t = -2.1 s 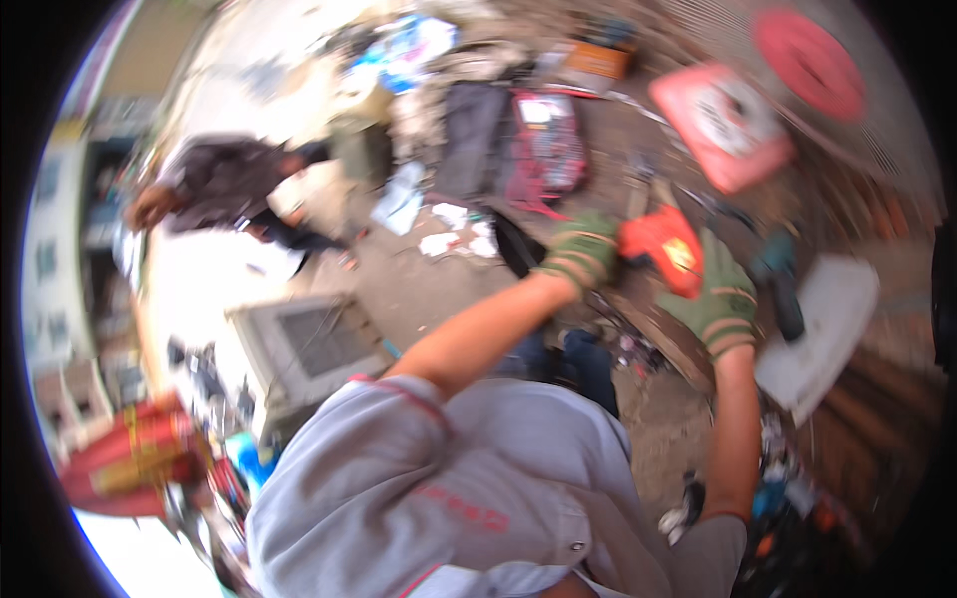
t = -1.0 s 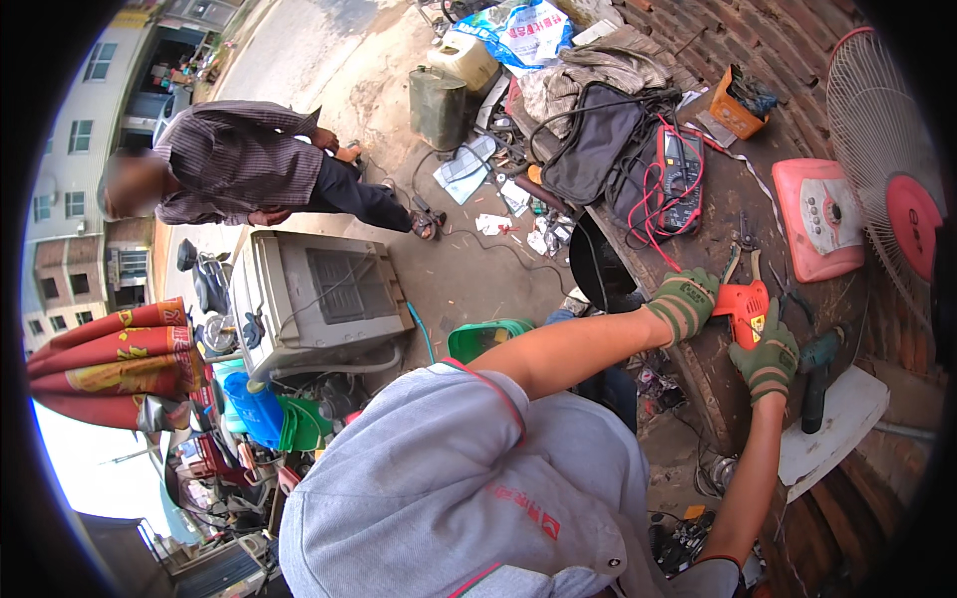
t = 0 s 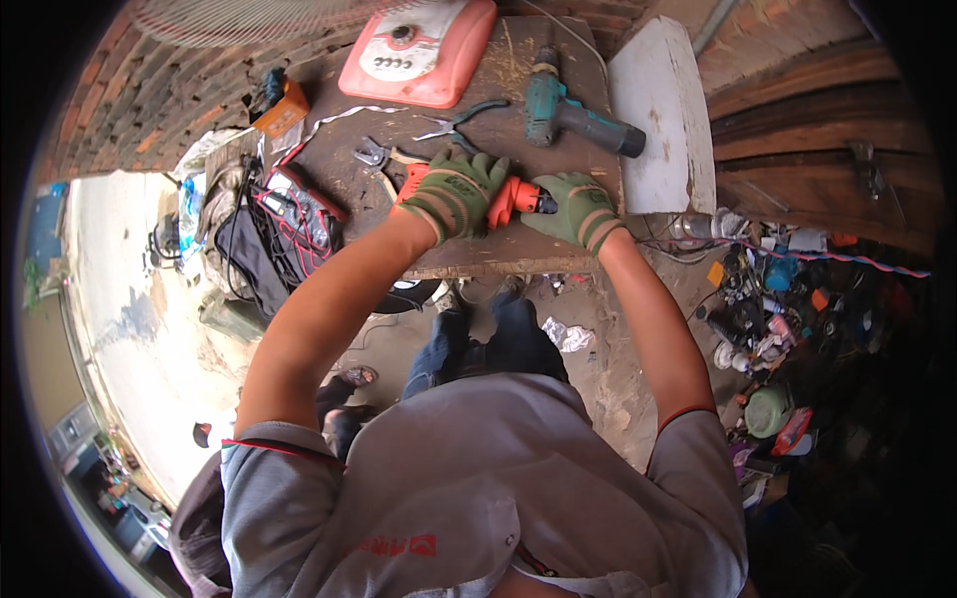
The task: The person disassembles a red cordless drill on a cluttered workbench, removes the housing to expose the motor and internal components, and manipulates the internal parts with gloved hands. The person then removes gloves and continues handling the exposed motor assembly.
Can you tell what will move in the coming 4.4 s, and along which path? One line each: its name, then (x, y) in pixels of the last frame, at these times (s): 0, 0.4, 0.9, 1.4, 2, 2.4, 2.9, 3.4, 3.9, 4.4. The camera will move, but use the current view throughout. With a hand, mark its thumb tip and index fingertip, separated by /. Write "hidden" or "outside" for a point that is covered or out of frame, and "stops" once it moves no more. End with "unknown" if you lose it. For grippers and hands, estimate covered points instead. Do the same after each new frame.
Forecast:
red drill housing cover with yellow label: (501, 199) (503, 202) (500, 203) (496, 199) (466, 208) (466, 209) (468, 209) (477, 207) (491, 210) (452, 197)
red drill body with motor and chuck: (511, 197) (516, 201) (513, 200) (510, 198) (486, 215) (485, 215) (487, 214) (493, 211) (502, 213) (476, 208)
left hand: (482, 222)/(504, 162) (483, 216)/(504, 167) (475, 222)/(505, 164) (469, 223)/(513, 166) (439, 228)/(464, 163) (439, 226)/(468, 171) (441, 222)/(469, 168) (464, 220)/(473, 165) (466, 211)/(475, 173) (448, 230)/(428, 155)
right hand: (528, 221)/(536, 186) (526, 223)/(527, 188) (526, 223)/(529, 188) (526, 220)/(529, 189) (527, 232)/(528, 195) (527, 233)/(529, 195) (527, 231)/(531, 194) (519, 175)/(520, 163) (499, 177)/(511, 181) (563, 164)/(567, 150)

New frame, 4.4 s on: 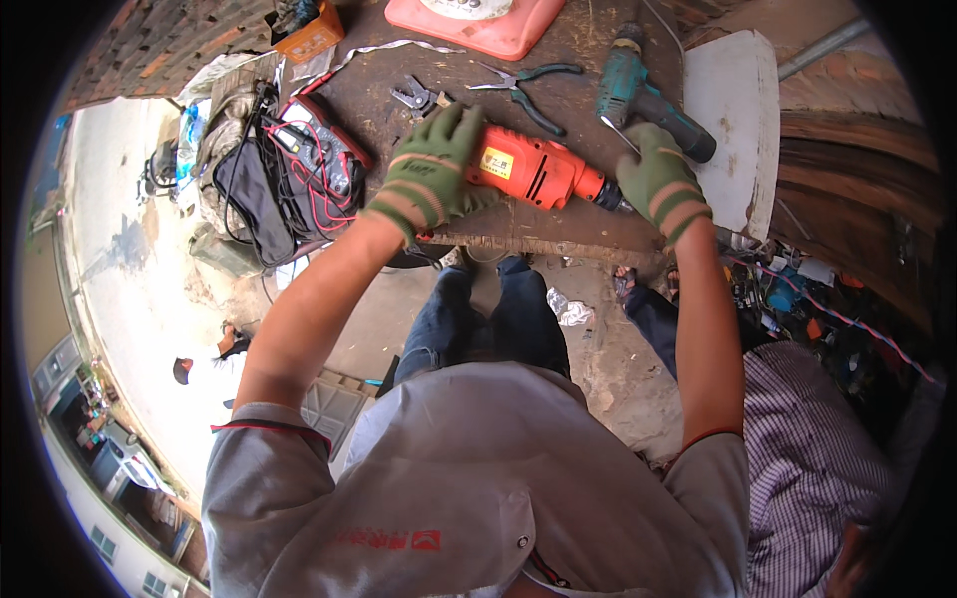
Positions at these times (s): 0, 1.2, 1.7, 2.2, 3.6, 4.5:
red drill body with motor and chuck: (526, 178) (514, 176) (515, 176) (509, 179) stops
left hand: (490, 196)/(482, 110) (462, 204)/(446, 173) (462, 204)/(446, 178) (458, 206)/(443, 180) (475, 205)/(455, 177) (473, 200)/(455, 172)
right hand: (626, 150)/(631, 136) (591, 189)/(599, 184) (578, 190)/(580, 184) (590, 190)/(594, 181) (518, 161)/(521, 145) (518, 153)/(513, 142)

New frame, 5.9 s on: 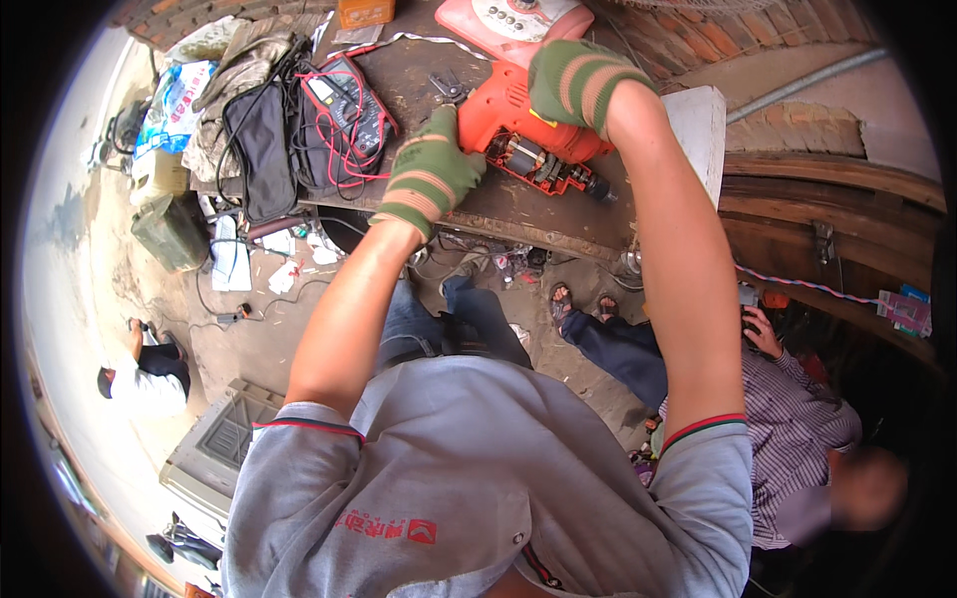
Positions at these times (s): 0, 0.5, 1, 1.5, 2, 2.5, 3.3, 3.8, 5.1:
red drill housing cover with yellow label: (513, 105) (494, 67) (517, 98) (393, 29) (388, 33) (389, 37) (387, 48) stops
small screwdriver with clear blue handle: hidden hidden hidden (615, 122) (617, 212) (606, 210) hidden hidden (593, 169)
left hand: (474, 159)/(451, 130) (438, 124)/(418, 98) (427, 129)/(416, 100) (353, 96)/(346, 87) (376, 85)/(359, 89) (397, 83)/(374, 74) (433, 178)/(437, 158) (436, 180)/(442, 160) (429, 180)/(429, 165)
right hand: (558, 95)/(561, 91) (520, 56)/(526, 51) (574, 64)/(572, 59) (639, 147)/(625, 136) (618, 228)/(617, 217) (607, 218)/(620, 196) (634, 227)/(642, 217) (630, 226)/(643, 214) (617, 183)/(620, 180)

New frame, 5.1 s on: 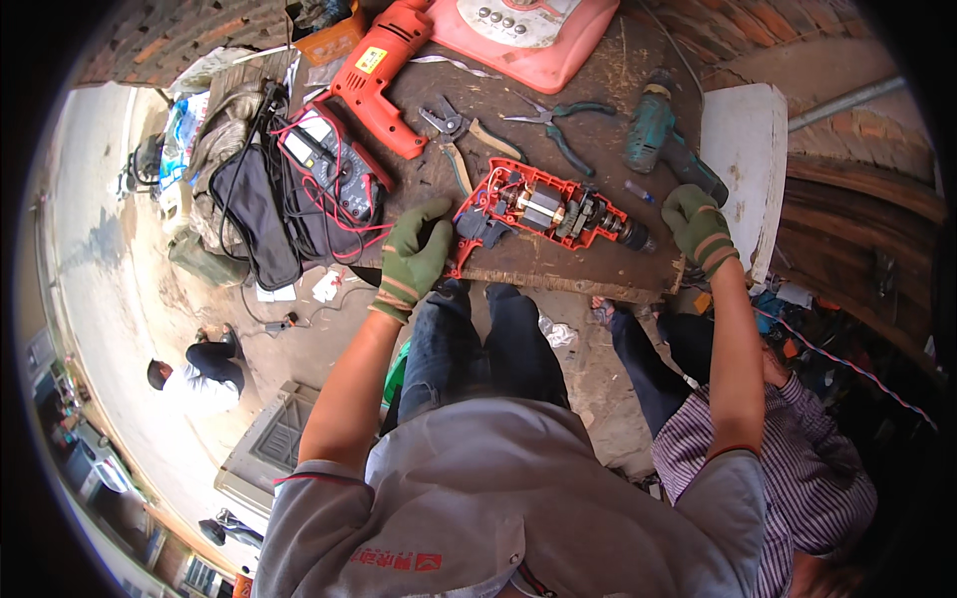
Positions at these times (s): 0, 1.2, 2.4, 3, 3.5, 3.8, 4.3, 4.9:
small screwdriver with clear blue handle: (639, 191) (647, 183) (721, 187) (628, 257) (585, 260) (605, 186) (579, 186) (554, 183)
left hand: (444, 226)/(443, 207) (493, 190)/(486, 177) (490, 166)/(487, 163) (516, 268)/(513, 216) (519, 277)/(534, 245) (505, 192)/(495, 161) (506, 199)/(501, 167) (505, 198)/(505, 169)
right hand: (666, 210)/(670, 205) (656, 202)/(659, 203) (699, 207)/(697, 192) (601, 256)/(582, 240) (604, 260)/(590, 242) (619, 187)/(606, 177) (586, 175)/(580, 172) (572, 183)/(570, 176)

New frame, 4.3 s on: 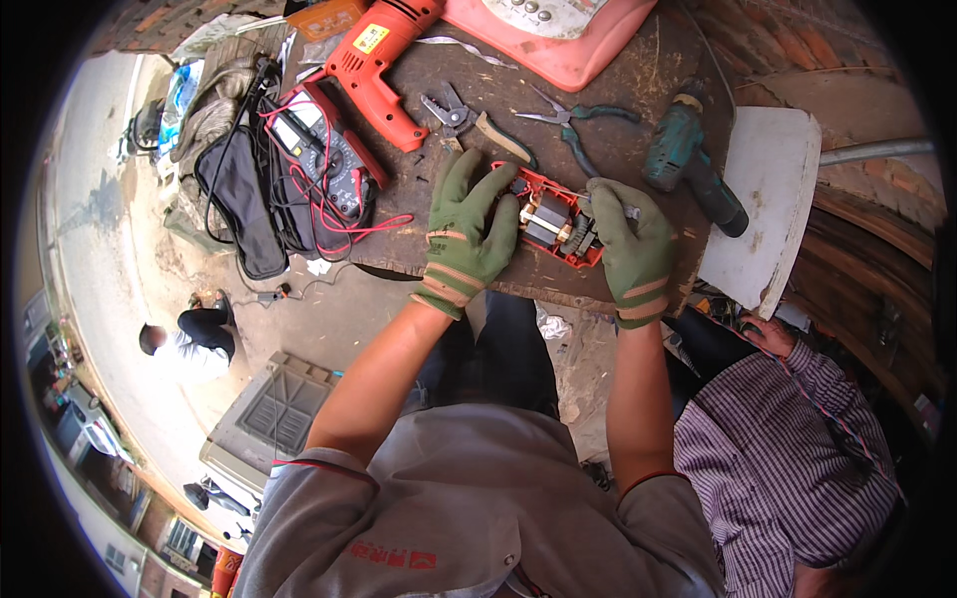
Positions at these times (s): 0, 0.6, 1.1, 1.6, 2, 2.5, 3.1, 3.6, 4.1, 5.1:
small screwdriver with clear blue handle: (591, 199) (565, 192) (545, 187) stops
left hand: (508, 203)/(507, 168) (508, 203)/(511, 170) (502, 201)/(508, 169) (503, 199)/(507, 171) (503, 197)/(508, 171) (502, 194)/(507, 169) (504, 196)/(508, 171) (502, 193)/(502, 169) (500, 196)/(516, 159) (503, 180)/(521, 161)
right hand: (600, 189)/(594, 183) (583, 194)/(582, 185) (562, 194)/(556, 178) (559, 196)/(559, 190) (561, 189)/(555, 182) (556, 187)/(560, 182) (556, 189)/(561, 184) (560, 193)/(556, 184) (554, 189)/(556, 181) (552, 187)/(550, 175)

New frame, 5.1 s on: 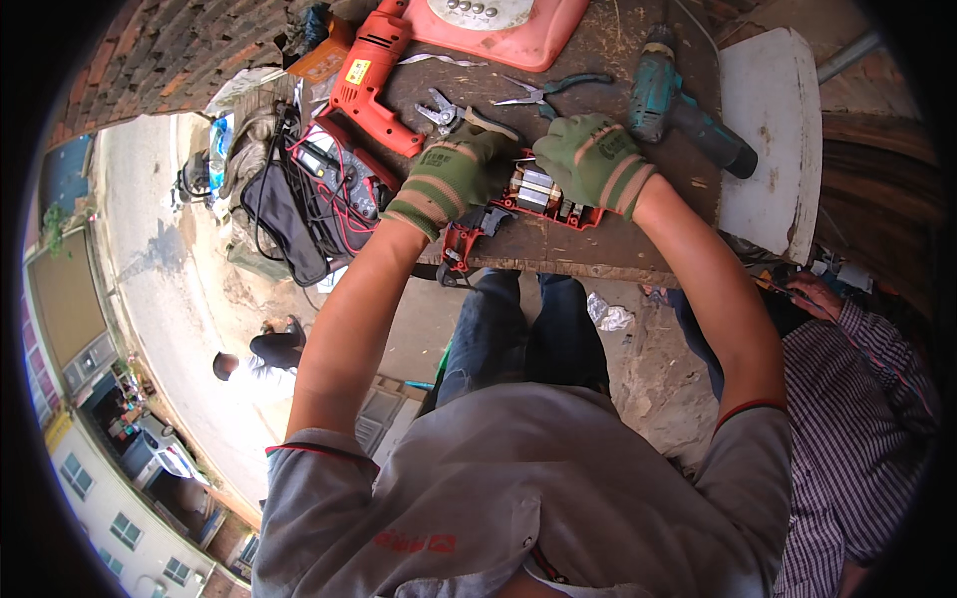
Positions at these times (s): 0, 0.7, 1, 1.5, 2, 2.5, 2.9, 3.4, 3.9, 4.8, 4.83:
red drill body with motor and chuck: (535, 187) (530, 199) (530, 199) (530, 199) (558, 188) (569, 195) (575, 198) (574, 195) (575, 198) (577, 191) (577, 190)
small screwdriver with clear blue handle: (528, 158) (543, 110) (584, 117) (584, 117) hidden hidden hidden hidden hidden hidden hidden
small black carbon brush holder: hidden (469, 174) (482, 160) (507, 177) hidden hidden hidden hidden hidden hidden hidden
left hand: (500, 167)/(514, 146) (452, 161)/(462, 139) (468, 169)/(482, 147) (492, 183)/(504, 149) (491, 149)/(496, 122) (510, 183)/(490, 153) (518, 192)/(489, 159) (521, 190)/(493, 157) (524, 189)/(497, 155) (515, 189)/(489, 160) (514, 188)/(489, 161)
right hand: (546, 164)/(543, 153) (560, 126)/(556, 104) (485, 175)/(482, 142) (507, 192)/(513, 163) (532, 158)/(543, 139) (536, 173)/(549, 158) (542, 172)/(553, 155) (538, 170)/(553, 156) (553, 161)/(561, 156) (547, 170)/(565, 152) (547, 170)/(566, 153)

